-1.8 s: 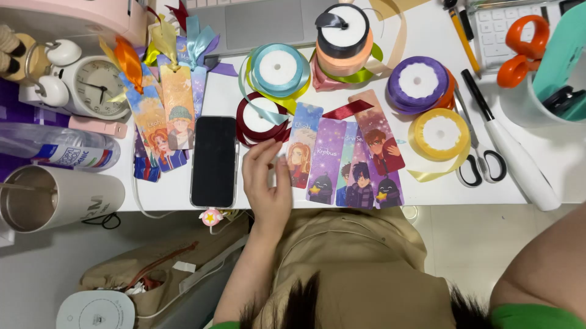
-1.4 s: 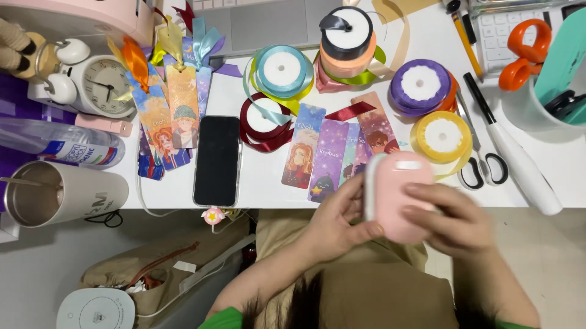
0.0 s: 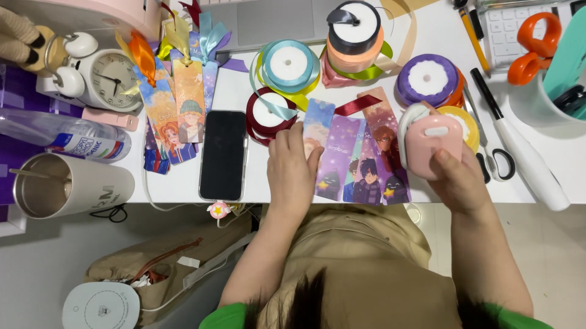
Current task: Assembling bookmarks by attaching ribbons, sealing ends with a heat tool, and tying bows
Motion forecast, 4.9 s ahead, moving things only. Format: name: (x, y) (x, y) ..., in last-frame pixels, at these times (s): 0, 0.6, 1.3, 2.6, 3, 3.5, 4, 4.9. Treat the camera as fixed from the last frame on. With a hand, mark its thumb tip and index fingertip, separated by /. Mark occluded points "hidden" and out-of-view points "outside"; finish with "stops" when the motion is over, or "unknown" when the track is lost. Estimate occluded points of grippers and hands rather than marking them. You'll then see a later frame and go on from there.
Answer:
pink and white hole punch: (430, 143) (395, 105) (366, 106) (356, 116) (354, 116) (350, 116) (354, 114) (347, 121)
blue Elliott bookmark: (317, 135) (322, 156) (353, 168) (355, 167) (354, 165) (352, 168) stops
left hand: (319, 148)/(300, 125) (313, 160)/(312, 148) (343, 177)/(348, 162) (348, 172)/(350, 151) (345, 168)/(348, 149) (351, 160)/(366, 149) (349, 157)/(363, 147) (344, 156)/(351, 147)
right hand: (438, 151)/(424, 116) (401, 115)/(396, 76) (362, 97)/(353, 86) (352, 118)/(345, 93) (351, 120)/(341, 93) (347, 127)/(339, 93) (348, 127)/(341, 90) (342, 137)/(334, 99)

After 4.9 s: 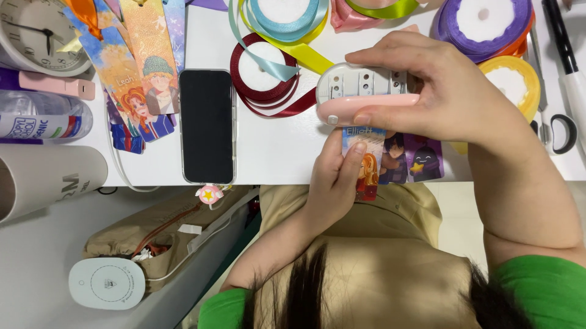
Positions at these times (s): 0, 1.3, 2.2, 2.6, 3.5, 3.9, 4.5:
pink and white hole punch: (366, 95) (386, 68) outside (459, 6) (415, 47) (412, 52) (414, 56)
blue Elliott bookmark: (363, 151) (367, 153) (302, 108) (292, 123) stops
purple Krobus bookmark: hidden hidden (360, 127) (363, 113) (366, 124) (372, 130) (380, 136)
left hand: (359, 142)/(369, 127) (366, 151)/(380, 129) (344, 127)/(329, 108) (362, 133)/(345, 82) (346, 120)/(349, 119) (352, 126)/(355, 116) (380, 148)/(372, 103)
right hand: (358, 118)/(348, 61) (372, 87)/(377, 30) outside (471, 4)/outside (410, 59)/(413, 3) (413, 60)/(412, 8) (417, 63)/(413, 13)

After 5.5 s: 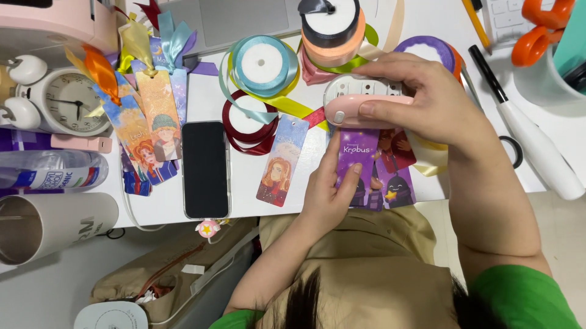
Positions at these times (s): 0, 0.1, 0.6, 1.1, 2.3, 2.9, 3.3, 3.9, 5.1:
pink and white hole punch: (366, 102) (365, 102) (367, 103) (366, 102) (361, 101) (361, 101) (360, 101) (359, 103) (374, 73)
right hand: (364, 107)/(355, 73) (364, 107)/(355, 73) (364, 108)/(355, 73) (361, 107)/(353, 72) (354, 113)/(348, 72) (357, 110)/(352, 71) (357, 111)/(351, 71) (351, 118)/(346, 75) (370, 90)/(376, 42)

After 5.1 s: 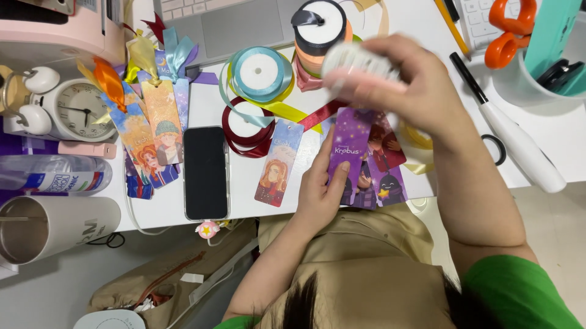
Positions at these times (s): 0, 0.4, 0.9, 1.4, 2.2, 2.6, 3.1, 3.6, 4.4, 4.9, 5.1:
pink and white hole punch: (363, 75) (407, 36) (401, 41) (402, 33) (359, 89) (364, 109) (370, 94) (358, 99) (347, 111) stops
purple Krobus bookmark: (349, 154) (332, 153) (291, 154) (278, 165) stops
green Harvey bookmark: hidden (345, 182) (345, 182) (337, 161) (346, 158) (337, 156) (353, 164) (355, 168) (350, 169) stops
left hand: (344, 163)/(332, 127) (328, 167)/(307, 130) (296, 167)/(279, 145) (344, 214)/(343, 176) (351, 195)/(339, 178) (337, 157)/(328, 136) (350, 169)/(341, 158) (359, 174)/(354, 155) (356, 171)/(349, 149) (355, 172)/(348, 151) (347, 169)/(340, 150)
right hand: (360, 90)/(364, 47) (419, 45)/(425, 1) (408, 52)/(420, 3) (395, 49)/(414, 2) (378, 81)/(343, 67) (386, 112)/(354, 71) (364, 100)/(355, 63) (351, 103)/(340, 72) (339, 119)/(332, 83) (342, 118)/(335, 89) (342, 119)/(335, 89)

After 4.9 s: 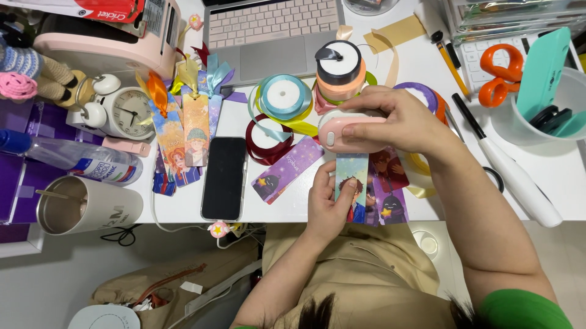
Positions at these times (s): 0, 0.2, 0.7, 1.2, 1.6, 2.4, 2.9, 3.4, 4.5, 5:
pink and white hole punch: (353, 132) (352, 131) (350, 131) (396, 69) (389, 72) (394, 67) (393, 69) (393, 69) (389, 104) (384, 107)
green Harvey bookmark: (351, 182) (351, 182) (350, 183) (341, 178) (303, 171) (286, 176) stops
red Alex bookmark: (387, 170) (387, 170) (387, 170) (387, 170) (387, 170) (379, 148) (367, 145) (365, 146) (362, 166) (366, 168)
left hand: (355, 184)/(351, 165) (349, 183)/(344, 166) (345, 181)/(341, 164) (335, 186)/(327, 159) (307, 187)/(285, 158) (385, 163)/(364, 123) (371, 158)/(354, 122) (371, 157)/(352, 128) (358, 178)/(360, 182) (362, 178)/(369, 173)
right hand: (347, 133)/(343, 109) (347, 134)/(343, 109) (343, 137)/(340, 107) (399, 69)/(409, 39) (391, 76)/(400, 41) (393, 73)/(407, 38) (392, 72)/(406, 39) (392, 72)/(406, 41) (391, 101)/(383, 81) (383, 105)/(379, 83)

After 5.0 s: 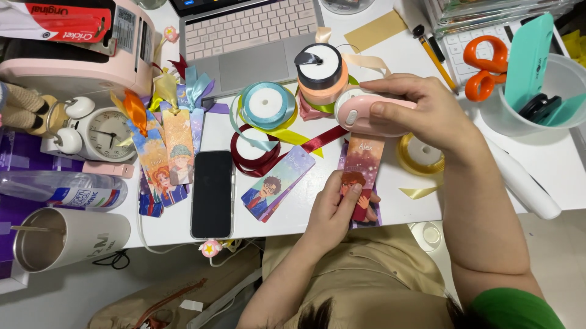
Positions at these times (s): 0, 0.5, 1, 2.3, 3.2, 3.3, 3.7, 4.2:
pink and white hole punch: (373, 112) (368, 119) (368, 121) (402, 72) (393, 71) (393, 69) (392, 75) (389, 76)
red Alex bookmark: (360, 175) (358, 176) (359, 176) (368, 173) (278, 180) stops
purple Krobus bookmark: (374, 207) (374, 207) (374, 207) (374, 207) (363, 189) (361, 179) (376, 166) (341, 158)
left hand: (356, 187)/(364, 181) (357, 183)/(365, 177) (356, 183)/(364, 178) (365, 189)/(370, 185) (367, 205)/(340, 174) (365, 195)/(348, 165) (365, 193)/(353, 155) (340, 174)/(333, 167)
right hand: (371, 110)/(365, 87) (364, 119)/(359, 95) (361, 123)/(359, 96) (412, 76)/(407, 41) (401, 80)/(406, 36) (396, 85)/(404, 37) (381, 91)/(399, 39) (384, 82)/(395, 42)

